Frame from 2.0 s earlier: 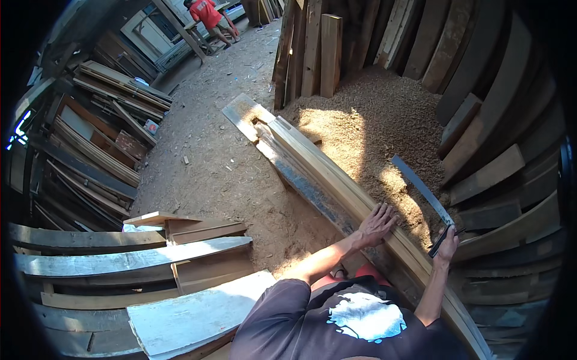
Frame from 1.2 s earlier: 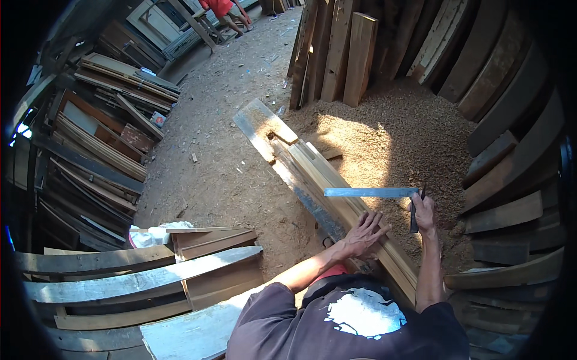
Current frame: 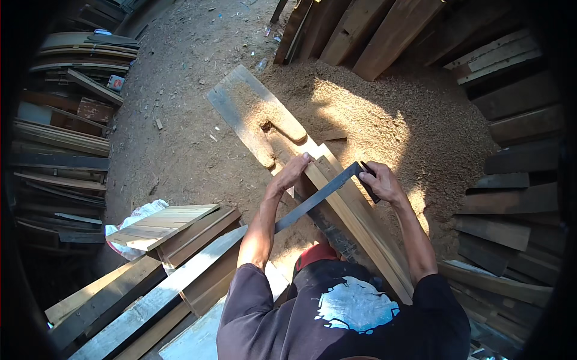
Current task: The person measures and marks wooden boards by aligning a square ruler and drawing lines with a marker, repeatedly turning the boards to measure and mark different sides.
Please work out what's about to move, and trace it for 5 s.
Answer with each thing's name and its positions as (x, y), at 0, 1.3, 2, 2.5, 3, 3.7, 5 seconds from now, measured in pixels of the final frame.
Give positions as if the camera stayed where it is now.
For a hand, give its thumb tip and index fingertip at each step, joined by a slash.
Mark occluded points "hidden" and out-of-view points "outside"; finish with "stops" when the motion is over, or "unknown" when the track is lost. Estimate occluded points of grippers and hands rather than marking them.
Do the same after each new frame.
metal try square with black handle: (323, 193) (302, 196) (301, 197) (301, 197) (301, 198) (301, 197) (309, 204)
black marker pen: (368, 168) (353, 167) (353, 167) (376, 146) (328, 162) (336, 156) (354, 176)
left hand: (306, 154)/(312, 163) (365, 202)/(350, 171) (365, 201)/(349, 170) (367, 201)/(362, 180) (367, 202)/(355, 174) (367, 201)/(357, 175) (370, 211)/(362, 187)
right hand: (360, 175)/(367, 179) (345, 173)/(351, 177) (346, 174)/(350, 177) (367, 145)/(367, 146) (324, 168)/(321, 166) (334, 161)/(332, 156) (355, 184)/(356, 185)

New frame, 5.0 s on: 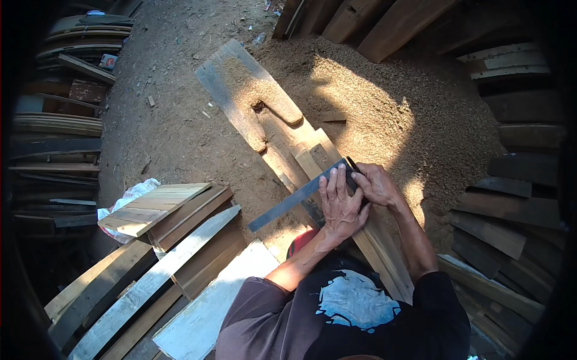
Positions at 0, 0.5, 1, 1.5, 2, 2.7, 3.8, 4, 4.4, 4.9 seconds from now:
metal try square with black handle: (302, 193) (299, 195) (298, 196) (298, 195) (298, 194) (315, 212) stops
black marker pen: (353, 166) (378, 149) (352, 158) (338, 159) (348, 152) (364, 184) (367, 185) (366, 185) (366, 184) (384, 176)
left hand: (367, 205)/(360, 179) (368, 204)/(366, 181) (369, 202)/(364, 179) (368, 205)/(359, 173) (368, 202)/(363, 178) (378, 226)/(375, 200) (378, 223)/(371, 197) (378, 222)/(371, 197) (378, 222)/(371, 196) (379, 222)/(376, 200)
right hand: (354, 175)/(355, 176) (367, 151)/(365, 150) (345, 160)/(340, 160) (332, 165)/(332, 159) (343, 156)/(344, 152) (365, 193)/(363, 190) (364, 194)/(366, 195) (364, 194)/(366, 195) (365, 194)/(365, 194) (376, 178)/(371, 174)

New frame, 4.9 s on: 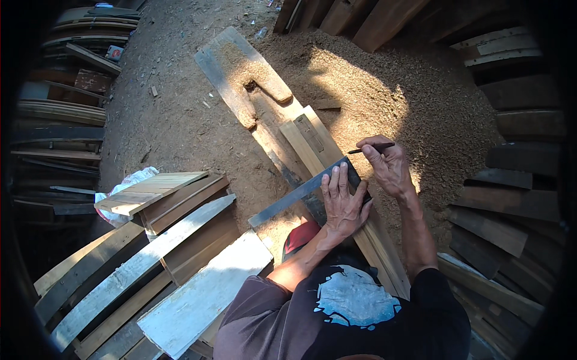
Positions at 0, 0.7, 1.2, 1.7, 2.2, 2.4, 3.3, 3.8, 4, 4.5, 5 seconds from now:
black marker pen: (371, 148) (339, 163) (360, 152) (358, 169) (358, 167) (358, 168) (373, 149) (371, 152) (360, 169) (360, 169) (381, 151)
right hand: (362, 148)/(357, 146) (333, 169)/(330, 164) (360, 154)/(361, 152) (358, 177)/(357, 178) (356, 177)/(358, 177) (357, 177)/(358, 177) (364, 149)/(361, 150) (367, 155)/(366, 155) (357, 176)/(359, 181) (357, 177)/(358, 180) (373, 148)/(368, 148)

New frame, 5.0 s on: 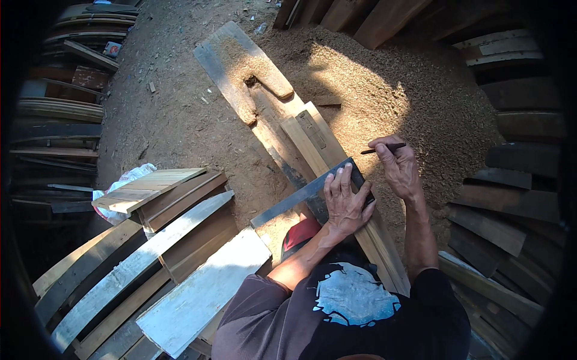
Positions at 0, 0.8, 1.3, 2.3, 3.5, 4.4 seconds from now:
metal try square with black handle: (305, 191) (304, 192) (305, 191) (303, 193) (406, 113) (384, 210)
black marker pen: (383, 148) (347, 163) (347, 159) (340, 163) (404, 165) (382, 211)
long wooden board with mortised edge: (374, 245) (374, 245) (374, 245) (374, 245) (374, 245) (351, 214)
right hand: (375, 146)/(370, 146) (341, 167)/(339, 162) (343, 163)/(345, 159) (335, 167)/(332, 162) (421, 147)/(413, 146) (374, 208)/(379, 219)

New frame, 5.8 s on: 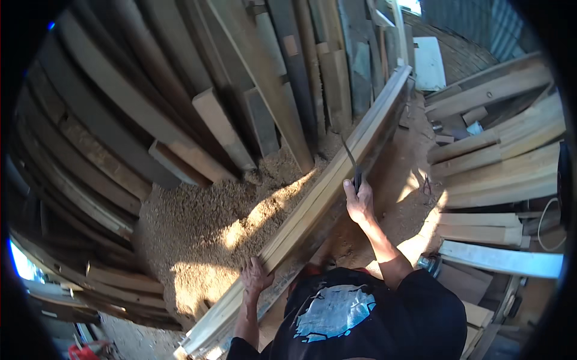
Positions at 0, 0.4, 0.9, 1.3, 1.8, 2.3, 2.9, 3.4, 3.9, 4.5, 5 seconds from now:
metal try square with black handle: (352, 162) (407, 196) (423, 175) (427, 137) (411, 125) (392, 122) (390, 126) (391, 127) (401, 132) (406, 126) (416, 126)
black marker pen: (356, 178) (405, 200) (422, 177) (425, 145) (404, 129) (383, 126) (382, 129) (384, 130) (393, 133) (396, 124) (408, 126)
long wooden board with mortised edge: (302, 227) (302, 227) (302, 227) (302, 227) (302, 227) (302, 227) (370, 141) (370, 144) (376, 150) (360, 188) (350, 211)
long wooden board with drilled holes: (293, 219) (293, 219) (293, 219) (293, 219) (341, 150) (340, 162) (336, 160) (341, 166) (351, 168) (328, 205) (328, 205)
left hand: (273, 270)/(257, 257) (314, 227)/(302, 201) (332, 184)/(317, 176) (326, 178)/(312, 180) (337, 171)/(325, 172) (340, 169)/(327, 165) (327, 158)/(316, 163) (327, 166)/(318, 174) (335, 169)/(324, 175) (268, 264)/(252, 290) (291, 264)/(287, 270)
right hand: (345, 183)/(348, 186) (398, 197)/(397, 205) (416, 171)/(412, 178) (420, 140)/(418, 149) (397, 124)/(400, 132) (376, 123)/(382, 130) (375, 125)/(380, 135) (377, 126)/(383, 137) (384, 129)/(391, 143) (386, 123)/(397, 133) (397, 127)/(405, 135)

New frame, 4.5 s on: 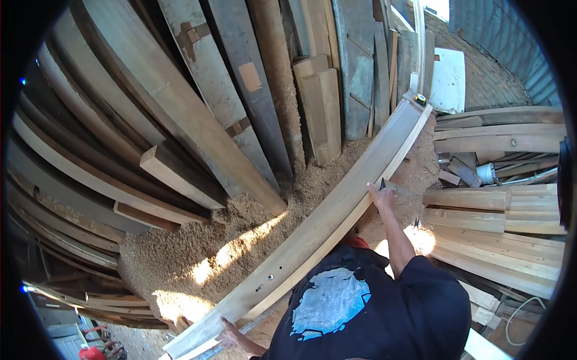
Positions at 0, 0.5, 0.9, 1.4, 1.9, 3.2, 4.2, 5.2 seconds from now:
metal try square with black handle: (395, 188) (410, 184) (412, 194) (398, 185) (389, 191) (296, 206) (310, 214) (214, 285)
black marker pen: (382, 184) (398, 185) (410, 185) (399, 183) (390, 188) (299, 217) (312, 214) (218, 282)
long wooden board with mortised edge: (326, 247) (303, 282) (304, 288) (291, 268) (315, 239) (307, 238) (271, 276) (220, 304)
left hand: (222, 318)/(209, 336) (243, 318)/(241, 320) (251, 328)/(247, 328) (240, 316)/(239, 314) (254, 279)/(235, 274) (291, 280)/(273, 247) (284, 250)/(270, 257) (282, 342)/(273, 343)
right hand: (369, 183)/(382, 193) (385, 181)/(394, 189) (398, 181)/(399, 188) (389, 169)/(391, 176) (380, 179)/(383, 186) (301, 216)/(307, 219) (307, 220)/(318, 211) (218, 288)/(223, 278)

